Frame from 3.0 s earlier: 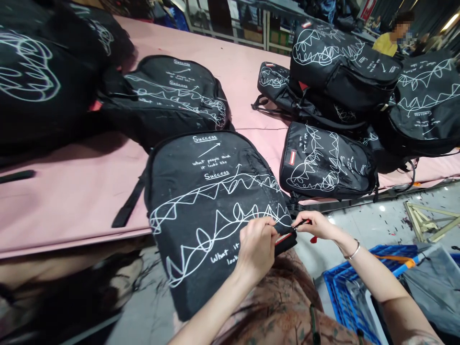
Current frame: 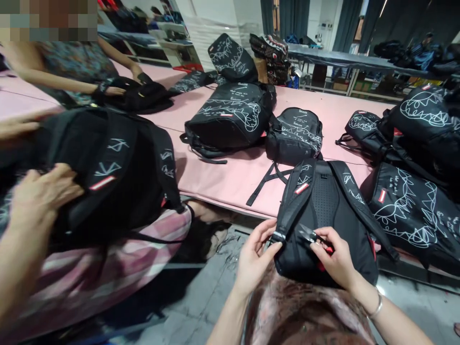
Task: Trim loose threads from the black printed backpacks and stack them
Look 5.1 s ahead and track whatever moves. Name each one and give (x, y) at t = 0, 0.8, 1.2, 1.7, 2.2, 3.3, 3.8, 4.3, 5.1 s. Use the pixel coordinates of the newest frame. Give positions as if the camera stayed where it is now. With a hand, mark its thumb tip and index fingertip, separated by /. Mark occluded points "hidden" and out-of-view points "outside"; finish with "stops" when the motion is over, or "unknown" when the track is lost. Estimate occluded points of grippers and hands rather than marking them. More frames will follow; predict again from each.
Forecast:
black printed backpack: (323, 222) (326, 218) (326, 220) (327, 224) (324, 225) (325, 224) (328, 221) (330, 220) (334, 219)
thread snips with red ribbon: (313, 238) (306, 238) (298, 208) (300, 211) (287, 229) (289, 206) (308, 252) (310, 255) (317, 250)
left hand: (279, 243)/(273, 223) (287, 244)/(278, 226) (289, 240)/(274, 222) (273, 234)/(274, 231) (274, 238)/(275, 235) unknown
right hand: (313, 245)/(312, 239) (306, 241)/(304, 240) (288, 210)/(289, 211) (295, 214)/(294, 212) (292, 233)/(289, 230) (278, 213)/(287, 218) (312, 258)/(308, 251) (310, 259)/(307, 258) (326, 255)/(319, 250)

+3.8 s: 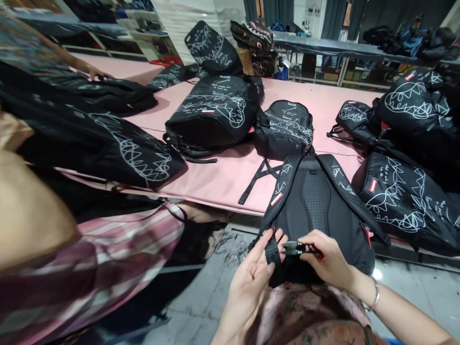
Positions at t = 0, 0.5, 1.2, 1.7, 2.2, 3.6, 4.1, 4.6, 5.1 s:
black printed backpack: (316, 216) (320, 215) (323, 213) (324, 214) (322, 216) (312, 224) (312, 225) (307, 225) (308, 224)
thread snips with red ribbon: (298, 248) (300, 251) (307, 245) (309, 250) (334, 223) (312, 210) (312, 207) (302, 195) (302, 200)
left hand: (279, 262)/(273, 231) (285, 260)/(280, 231) (300, 257)/(300, 277) (304, 256)/(306, 277) unknown
right hand: (302, 253)/(298, 247) (300, 255)/(297, 254) (316, 249)/(309, 245) (316, 253)/(309, 248) (330, 228)/(327, 226) (310, 212)/(310, 212) (309, 208)/(311, 209) (306, 193)/(302, 190) (306, 197)/(303, 196)

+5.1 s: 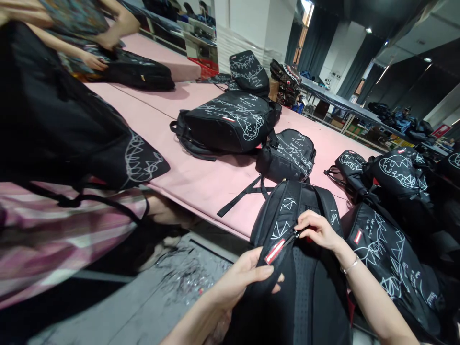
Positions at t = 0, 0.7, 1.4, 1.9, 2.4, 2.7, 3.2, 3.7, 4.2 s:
black printed backpack: (298, 268) (302, 276) (304, 285) (305, 284) (305, 288) stops
thread snips with red ribbon: (294, 237) (295, 242) (297, 250) (308, 242) (307, 247) (306, 250) (304, 251) (301, 254) (302, 256)
left hand: (277, 270)/(279, 264) (284, 274)/(286, 264) (294, 276)/(294, 257) (287, 284)/(291, 274) (288, 290)/(291, 279) (290, 294)/(295, 278) (291, 290)/(293, 274) (292, 293)/(297, 278) (294, 289)/(300, 269)
right hand: (299, 235)/(296, 232) (302, 240)/(297, 238) (304, 249)/(299, 245) (312, 242)/(310, 238) (311, 248)/(309, 243) (309, 252)/(307, 248) (312, 252)/(308, 247) (308, 255)/(305, 252) (306, 258)/(304, 256)

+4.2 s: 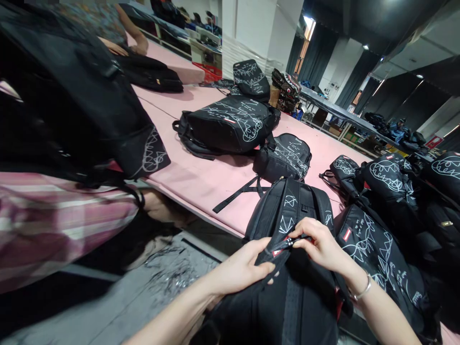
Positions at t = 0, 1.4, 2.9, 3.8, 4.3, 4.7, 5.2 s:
black printed backpack: (289, 268) (293, 250) (290, 257) (325, 228) (296, 244) (289, 248) (296, 253)
thread snips with red ribbon: (289, 242) (345, 285) (328, 272) (335, 265) (308, 297) (317, 296) (328, 265)
left hand: (280, 269)/(287, 254) (290, 272)/(291, 258) (309, 270)/(307, 276) unknown
right hand: (293, 244)/(291, 243) (333, 288)/(327, 269) (336, 279)/(331, 266) (328, 274)/(330, 256) (314, 279)/(313, 286) (317, 288)/(321, 276) (333, 270)/(332, 268)

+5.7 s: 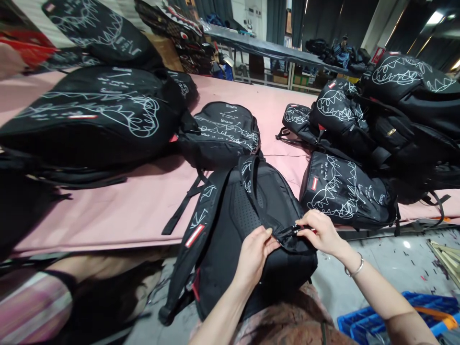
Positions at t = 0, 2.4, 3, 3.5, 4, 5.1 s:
black printed backpack: (252, 238) (270, 226) (256, 235) (260, 237) (256, 237) (261, 236)
thread snips with red ribbon: (291, 231) (320, 262) (288, 244) (306, 233) (289, 231) (310, 213)
left hand: (275, 230)/(269, 237) (277, 238)/(274, 237) (284, 251)/(284, 260) (282, 255)/(284, 260) (271, 260)/(269, 254) (212, 242)/(225, 253)
right hand: (298, 231)/(297, 227) (311, 267)/(311, 261) (295, 245)/(292, 245) (301, 237)/(298, 233) (282, 235)/(285, 229) (301, 216)/(301, 210)

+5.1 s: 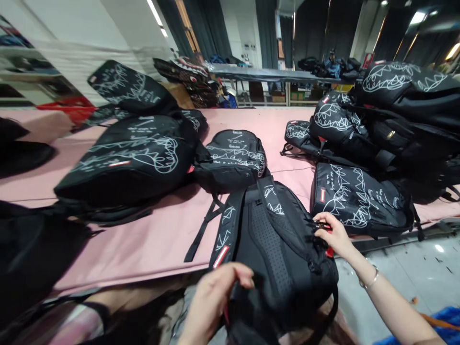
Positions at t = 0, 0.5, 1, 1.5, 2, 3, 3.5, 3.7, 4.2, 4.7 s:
black printed backpack: (277, 254) (268, 241) (252, 195) (246, 196) (255, 196) (258, 196) (265, 195) (269, 195) (271, 197) (253, 197)
thread snips with red ribbon: (321, 225) (310, 216) (298, 240) (286, 252) (302, 225) (292, 212) (298, 182) (297, 178) (284, 171) (277, 207)
right hand: (313, 230)/(312, 223) (305, 215)/(305, 223) (291, 229)/(296, 210) (276, 242)/(281, 219) (310, 227)/(289, 228) (296, 203)/(294, 225) (291, 179)/(291, 178) (290, 176)/(290, 176) (283, 169)/(279, 172) (272, 217)/(278, 196)

